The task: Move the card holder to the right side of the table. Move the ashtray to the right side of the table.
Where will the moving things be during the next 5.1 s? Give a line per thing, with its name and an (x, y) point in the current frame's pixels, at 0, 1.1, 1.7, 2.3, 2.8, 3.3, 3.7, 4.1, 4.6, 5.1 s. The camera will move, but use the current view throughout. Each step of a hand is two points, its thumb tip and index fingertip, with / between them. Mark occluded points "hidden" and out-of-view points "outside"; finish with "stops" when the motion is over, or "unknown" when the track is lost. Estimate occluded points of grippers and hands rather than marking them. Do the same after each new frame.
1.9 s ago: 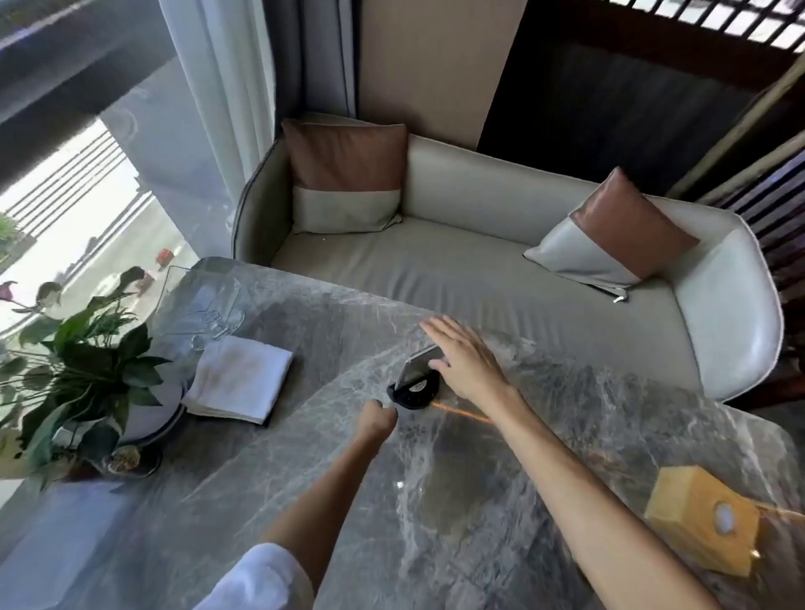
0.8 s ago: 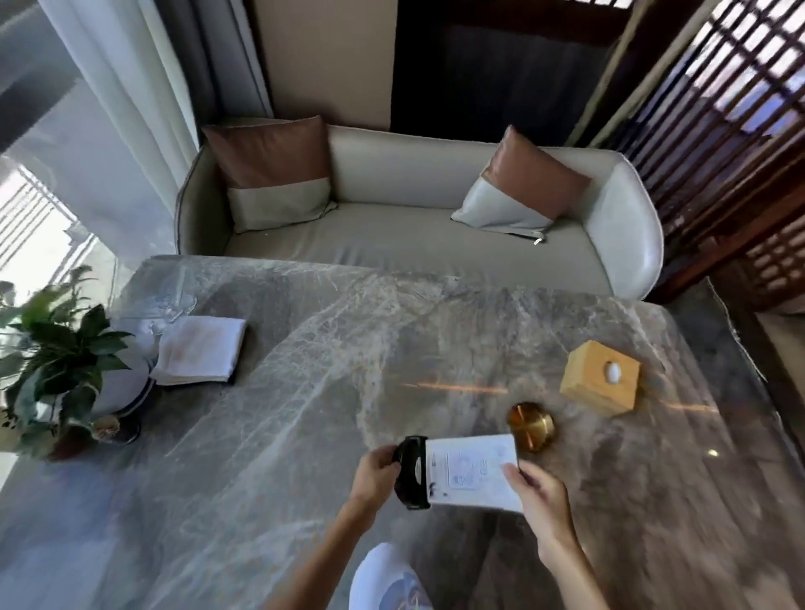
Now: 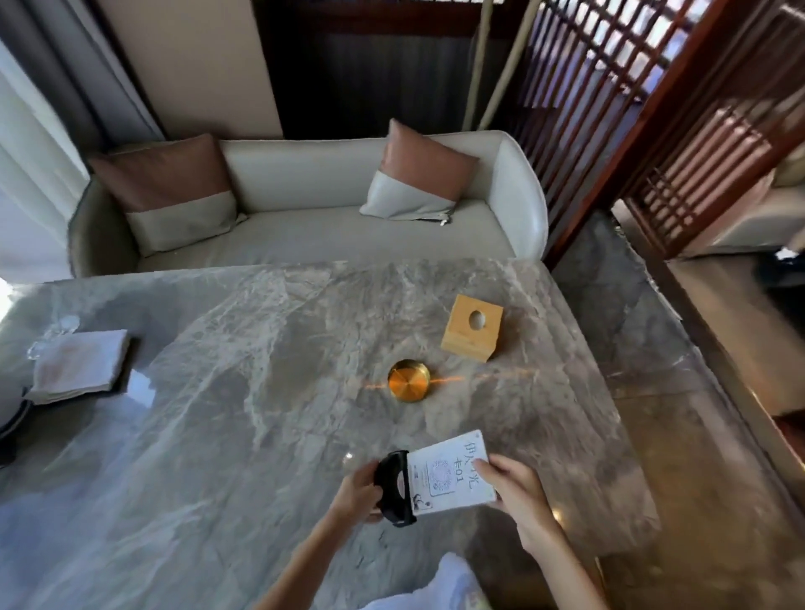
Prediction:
card holder with black base: (436, 477) (541, 281) (523, 289) stops
round gold ashtray: (409, 380) (409, 380) (409, 380) (409, 380) (403, 378) (479, 394) (556, 420) (552, 426) stops
left hand: (373, 501)/(394, 481) (524, 300)/(511, 298) (511, 289)/(506, 310) (478, 339)/(484, 335) (394, 382)/(388, 382) (473, 401)/(478, 402) (550, 427)/(556, 425) (541, 433)/(536, 424) (380, 460)/(388, 450) (321, 406)/(329, 391)
right hand: (475, 466)/(469, 466) (568, 254)/(580, 266) (543, 257)/(547, 270) (537, 315)/(527, 332) (417, 382)/(419, 381) (489, 405)/(491, 397) (562, 433)/(557, 425) (569, 437)/(566, 424) (439, 442)/(435, 438) (397, 378)/(395, 374)

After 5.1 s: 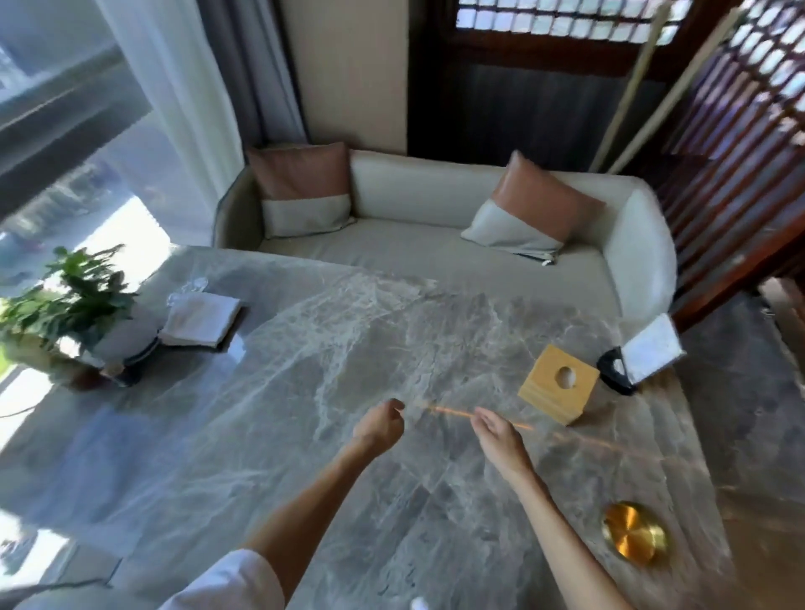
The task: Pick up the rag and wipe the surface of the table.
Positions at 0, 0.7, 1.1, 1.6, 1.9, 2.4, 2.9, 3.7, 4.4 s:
white folded rag: (200, 318) (200, 318) (200, 318) (200, 318) (200, 318) (209, 306) (200, 325) (331, 497) (412, 333)
left hand: (393, 420)/(403, 407) (216, 451)/(230, 439) (160, 429)/(172, 421) (167, 338)/(174, 331) (183, 358)/(185, 347) (188, 363)/(194, 348) (154, 332)/(144, 326) (317, 431)/(338, 441) (289, 397)/(281, 375)
right hand: (474, 417)/(473, 411) (317, 461)/(338, 448) (286, 423)/(308, 408) (196, 332)/(210, 312) (204, 345)/(207, 312) (221, 332)/(211, 315) (209, 323)/(203, 315) (370, 479)/(362, 465) (410, 341)/(410, 349)

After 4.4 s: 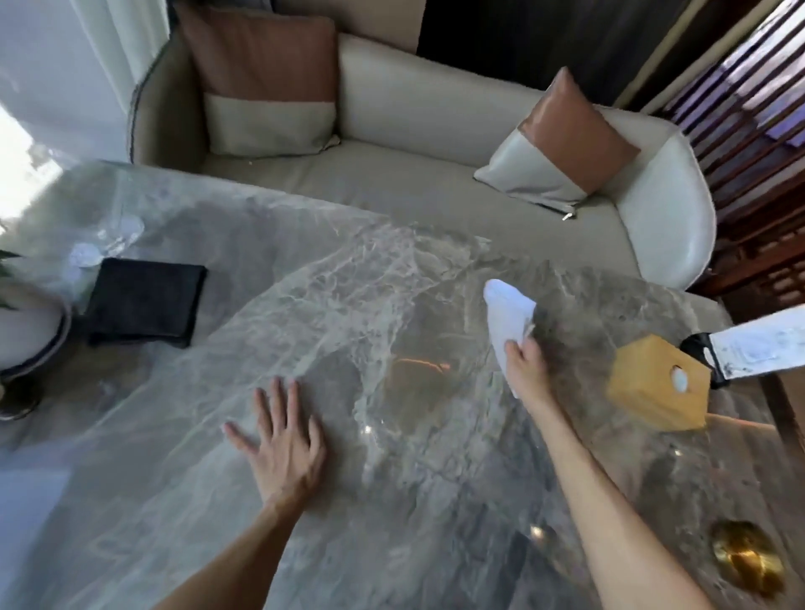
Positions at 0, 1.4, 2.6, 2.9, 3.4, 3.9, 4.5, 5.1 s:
white folded rag: (509, 330) (427, 385) (424, 367) (473, 385) (479, 331) (479, 327) (401, 395) (437, 383)
right hand: (504, 339)/(511, 355) (390, 391)/(399, 355) (392, 360)/(402, 332) (448, 394)/(437, 372) (440, 347)/(447, 317) (437, 329)/(442, 305) (384, 420)/(372, 387) (440, 413)/(411, 399)

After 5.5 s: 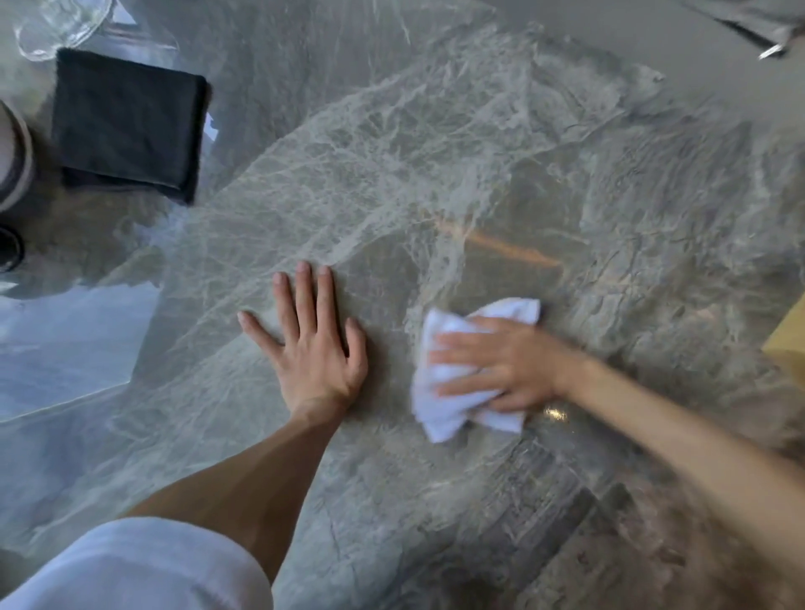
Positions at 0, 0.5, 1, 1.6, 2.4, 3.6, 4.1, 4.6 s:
white folded rag: (475, 367) (541, 355) (561, 432) (609, 415) (455, 183) (599, 339) (564, 462) (331, 530)
left hand: (347, 321)/(318, 270) (348, 319)/(319, 270) (347, 322)/(317, 273) (351, 322)/(322, 272) (347, 322)/(320, 272) (349, 322)/(320, 274) (348, 324)/(321, 276) (338, 336)/(313, 281)
right hand: (468, 395)/(431, 374) (529, 376)/(498, 352) (526, 461)/(509, 422) (585, 377)/(614, 368) (465, 206)/(453, 163) (586, 371)/(596, 346) (550, 504)/(557, 469) (295, 574)/(296, 535)

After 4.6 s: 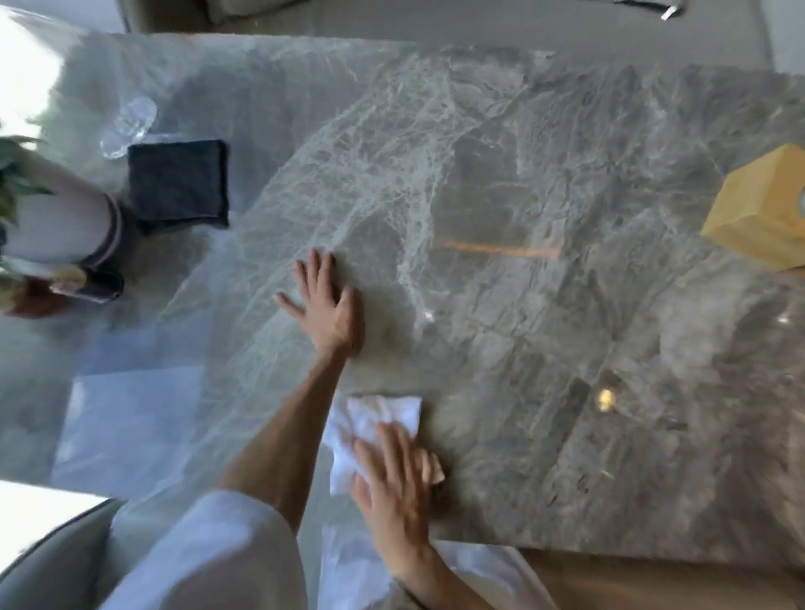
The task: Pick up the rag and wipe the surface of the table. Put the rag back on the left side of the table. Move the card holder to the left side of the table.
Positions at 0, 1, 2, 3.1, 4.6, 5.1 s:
white folded rag: (377, 444) (192, 405) (189, 137) (222, 188) (200, 170) (200, 170)
left hand: (351, 285)/(327, 256) outside/(14, 389) (103, 164)/(123, 121) (194, 241)/(179, 208) (296, 417)/(302, 390) (520, 382)/(509, 357)
right hand: (356, 480)/(351, 449) (151, 350)/(125, 378) (189, 151)/(165, 134) (188, 210)/(191, 179) (460, 473)/(490, 413) (804, 525)/(777, 483)

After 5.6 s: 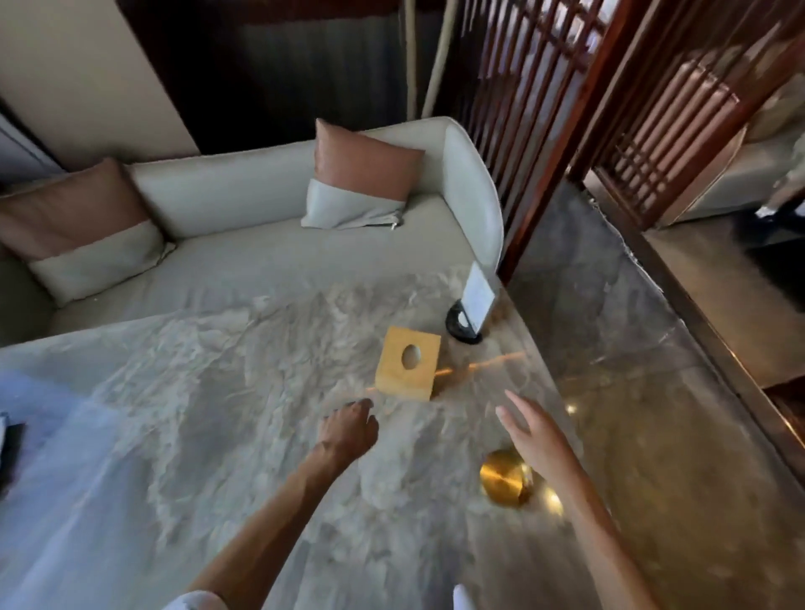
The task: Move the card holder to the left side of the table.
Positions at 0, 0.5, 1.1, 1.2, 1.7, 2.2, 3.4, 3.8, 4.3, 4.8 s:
card holder with black base: (473, 306) (474, 308) (426, 326) (386, 359) outside outside outside outside outside outside
left hand: (373, 416)/(372, 404) (491, 268)/(464, 275) (394, 322)/(397, 315) (344, 361)/(351, 346) outside outside outside outside outside outside
right hand: (499, 413)/(504, 397) (470, 329)/(477, 321) (479, 344)/(478, 343) (460, 362)/(438, 377) outside outside outside outside outside outside

